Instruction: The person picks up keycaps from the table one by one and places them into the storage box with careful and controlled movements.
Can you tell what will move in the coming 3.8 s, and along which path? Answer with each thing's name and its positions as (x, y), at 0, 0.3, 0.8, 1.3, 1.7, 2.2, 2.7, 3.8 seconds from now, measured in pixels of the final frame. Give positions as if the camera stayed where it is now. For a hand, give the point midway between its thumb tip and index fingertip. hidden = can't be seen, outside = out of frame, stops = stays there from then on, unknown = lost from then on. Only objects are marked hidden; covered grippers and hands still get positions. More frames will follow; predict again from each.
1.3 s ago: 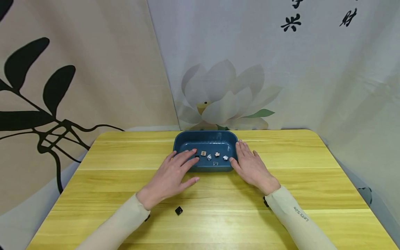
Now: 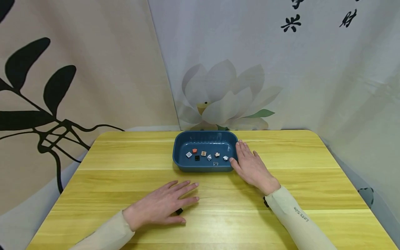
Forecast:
left hand: (189, 210) (186, 210) (179, 212) (177, 210) (178, 204) (187, 188) (197, 173) (210, 144)

